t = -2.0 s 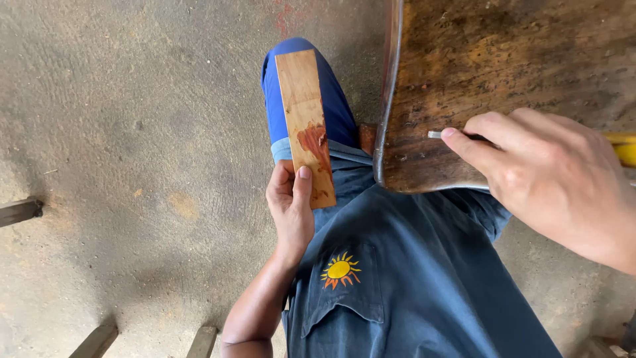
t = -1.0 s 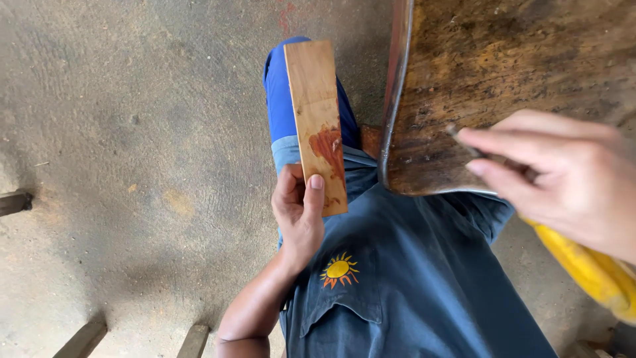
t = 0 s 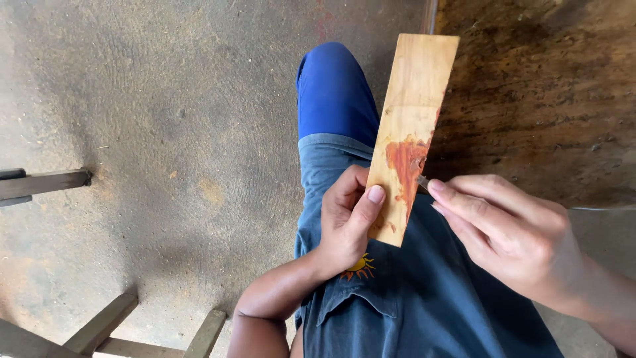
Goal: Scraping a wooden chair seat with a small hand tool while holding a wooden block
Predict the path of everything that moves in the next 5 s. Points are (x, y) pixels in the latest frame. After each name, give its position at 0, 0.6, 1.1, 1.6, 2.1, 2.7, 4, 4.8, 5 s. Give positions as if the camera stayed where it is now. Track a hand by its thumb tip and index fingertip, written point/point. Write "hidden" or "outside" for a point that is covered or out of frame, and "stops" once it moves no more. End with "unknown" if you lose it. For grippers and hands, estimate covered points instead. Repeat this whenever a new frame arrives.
wooden block with red putty smear: (409, 139) (414, 135) (344, 122) (325, 128) (327, 128) (332, 126) (375, 124) (333, 126) (355, 129)
yellow-handled chisel: (487, 217) (514, 202) (536, 179) (550, 172) (553, 166) (518, 238) (512, 204) (532, 196) (518, 196)
left hand: (377, 191)/(380, 196) (387, 195)/(387, 189) (336, 168)/(341, 175) (320, 165)/(325, 170) (322, 165)/(327, 171) (328, 166)/(332, 171) (352, 179)/(361, 178) (327, 166)/(333, 170) (345, 175)/(346, 181)
right hand: (446, 201)/(437, 183) (470, 189)/(450, 174) (490, 175)/(464, 159) (488, 171)/(459, 160) (496, 174)/(461, 162) (478, 196)/(463, 164) (478, 191)/(451, 177) (486, 184)/(469, 165) (474, 189)/(450, 168)

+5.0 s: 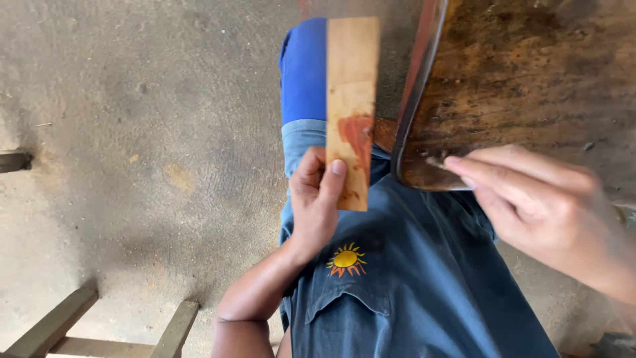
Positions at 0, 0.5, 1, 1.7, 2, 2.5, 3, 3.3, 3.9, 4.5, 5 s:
wooden block with red putty smear: (351, 114) (382, 122) (392, 123) (384, 116) (394, 117) (322, 115) (322, 116) (322, 116) (329, 115) stops
yellow-handled chisel: (527, 191) (494, 181) (497, 200) (516, 185) (515, 188) (542, 145) (537, 144) (540, 150) (493, 221) (483, 236) (532, 139)
left hand: (339, 166)/(340, 172) (359, 181)/(362, 178) (366, 177)/(372, 175) (361, 174)/(365, 170) (371, 177)/(372, 172) (317, 156)/(323, 160) (317, 156)/(321, 158) (318, 157)/(321, 161) (322, 163)/(324, 165) stops
right hand: (478, 182)/(456, 159) (446, 176)/(427, 160) (453, 202)/(424, 189) (463, 178)/(445, 161) (461, 184)/(438, 170) (486, 150)/(461, 137) (471, 155)/(446, 149) (472, 162)/(447, 155) (459, 183)/(449, 155) (445, 197)/(437, 173) (477, 127)/(459, 126)

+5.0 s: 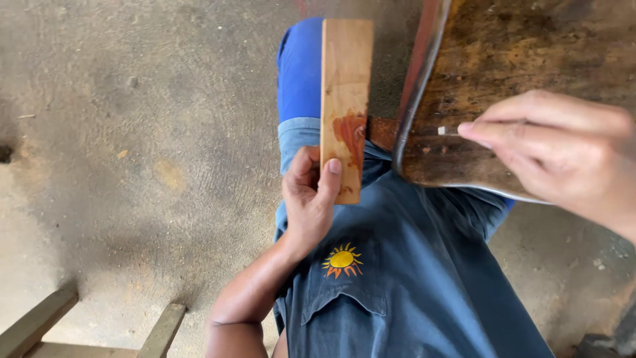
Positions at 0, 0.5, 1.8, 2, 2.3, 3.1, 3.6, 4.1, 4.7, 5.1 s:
wooden block with red putty smear: (344, 112) (368, 109) (290, 116) (291, 116) (291, 116) (308, 115) (310, 115) (314, 115) (310, 112) (329, 111)
yellow-handled chisel: (542, 145) (472, 177) (483, 60) (484, 60) (495, 59) (500, 219) (516, 238) (508, 229) (557, 212) (494, 219)
left hand: (334, 164)/(335, 165) (356, 176)/(353, 164) (290, 161)/(292, 164) (293, 161)/(295, 163) (293, 162)/(292, 165) (307, 163)/(307, 162) (307, 161)/(307, 163) (310, 161)/(309, 163) (306, 160)/(306, 162) (322, 157)/(323, 161)
right hand: (487, 132)/(471, 130) (429, 170)/(402, 154) (452, 113)/(420, 131) (450, 115)/(421, 133) (462, 117)/(428, 129) (446, 179)/(428, 154) (454, 189)/(439, 170) (452, 186)/(434, 161) (500, 171)/(485, 136) (448, 193)/(440, 170)

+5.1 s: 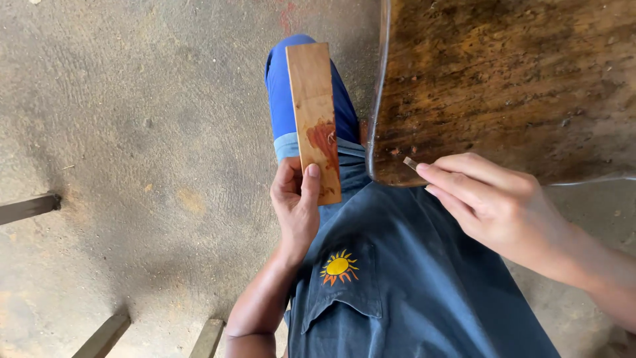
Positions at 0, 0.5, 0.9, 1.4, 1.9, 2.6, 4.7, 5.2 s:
wooden block with red putty smear: (314, 124) (312, 129) (308, 128) (307, 128) (307, 129) (301, 128) (250, 68) (174, 90)
yellow-handled chisel: (484, 209) (481, 215) (495, 243) (488, 234) (479, 231) (601, 213) hidden hidden
left hand: (314, 168)/(316, 172) (313, 173)/(313, 177) (310, 173)/(310, 176) (309, 173)/(309, 176) (309, 174)/(309, 175) (299, 174)/(304, 180) (250, 93)/(278, 96) (223, 172)/(229, 144)
right hand: (436, 188)/(423, 167) (441, 194)/(427, 172) (447, 205)/(432, 176) (442, 202)/(425, 176) (435, 201)/(420, 174) (593, 174)/(607, 132) unknown

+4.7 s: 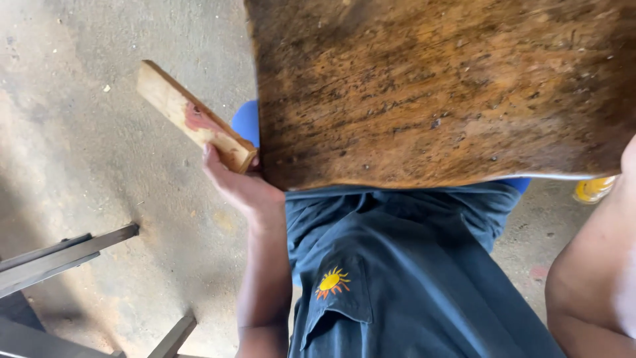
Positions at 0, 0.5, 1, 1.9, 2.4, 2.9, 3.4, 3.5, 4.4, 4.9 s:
wooden block with red putty smear: (196, 116) (113, 154) (442, 82) (459, 96) (457, 106) (460, 106) (449, 107) (425, 100) (407, 102) (405, 107)
yellow-handled chisel: hidden hidden hidden (533, 204) (539, 203) (545, 201) (543, 185) (541, 184) (487, 228) (473, 204)
left hand: (200, 135)/(228, 131) (164, 201)/(168, 180) (415, 169)/(408, 167) (434, 168)/(424, 154) (426, 164)/(423, 163) (424, 165)/(419, 168) (417, 169)/(412, 169) (395, 167)/(394, 167) (389, 174)/(379, 166) (377, 158)/(381, 165)

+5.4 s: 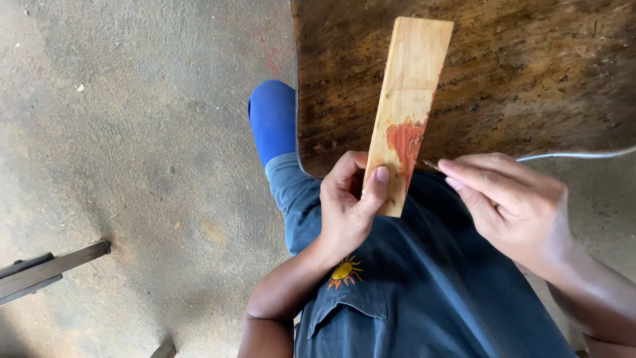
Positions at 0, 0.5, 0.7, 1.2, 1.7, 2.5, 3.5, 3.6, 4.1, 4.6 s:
wooden block with red putty smear: (405, 117) (404, 115) (243, 134) (228, 156) (225, 154) (236, 152) stops
yellow-handled chisel: (487, 201) (500, 190) (512, 174) (515, 166) (519, 167) (468, 224) (514, 202) (534, 172) (497, 220) (514, 243)
left hand: (383, 173)/(383, 174) (381, 181)/(381, 174) (274, 215)/(272, 194) (239, 192)/(245, 198) (238, 191)/(243, 196) (253, 202)/(257, 206) stops
right hand: (454, 181)/(446, 164) (459, 184)/(445, 169) (470, 165)/(449, 152) (458, 165)/(431, 157) (468, 177)/(429, 163) (442, 190)/(436, 168) (472, 182)/(458, 161) (477, 168)/(457, 154) (452, 180)/(431, 156) (450, 192)/(433, 173)

